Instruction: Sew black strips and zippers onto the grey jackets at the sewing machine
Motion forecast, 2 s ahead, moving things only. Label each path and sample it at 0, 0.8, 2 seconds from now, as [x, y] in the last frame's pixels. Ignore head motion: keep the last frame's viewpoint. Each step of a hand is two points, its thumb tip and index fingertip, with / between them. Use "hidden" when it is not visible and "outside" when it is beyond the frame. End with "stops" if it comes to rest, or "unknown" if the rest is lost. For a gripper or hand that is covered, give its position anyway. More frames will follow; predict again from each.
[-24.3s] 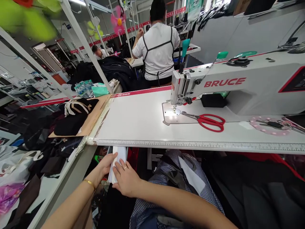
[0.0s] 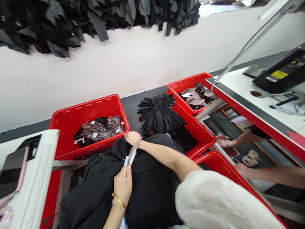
left hand: [128, 167]/[131, 173] [119, 174]/[125, 174] [126, 169]/[124, 162]

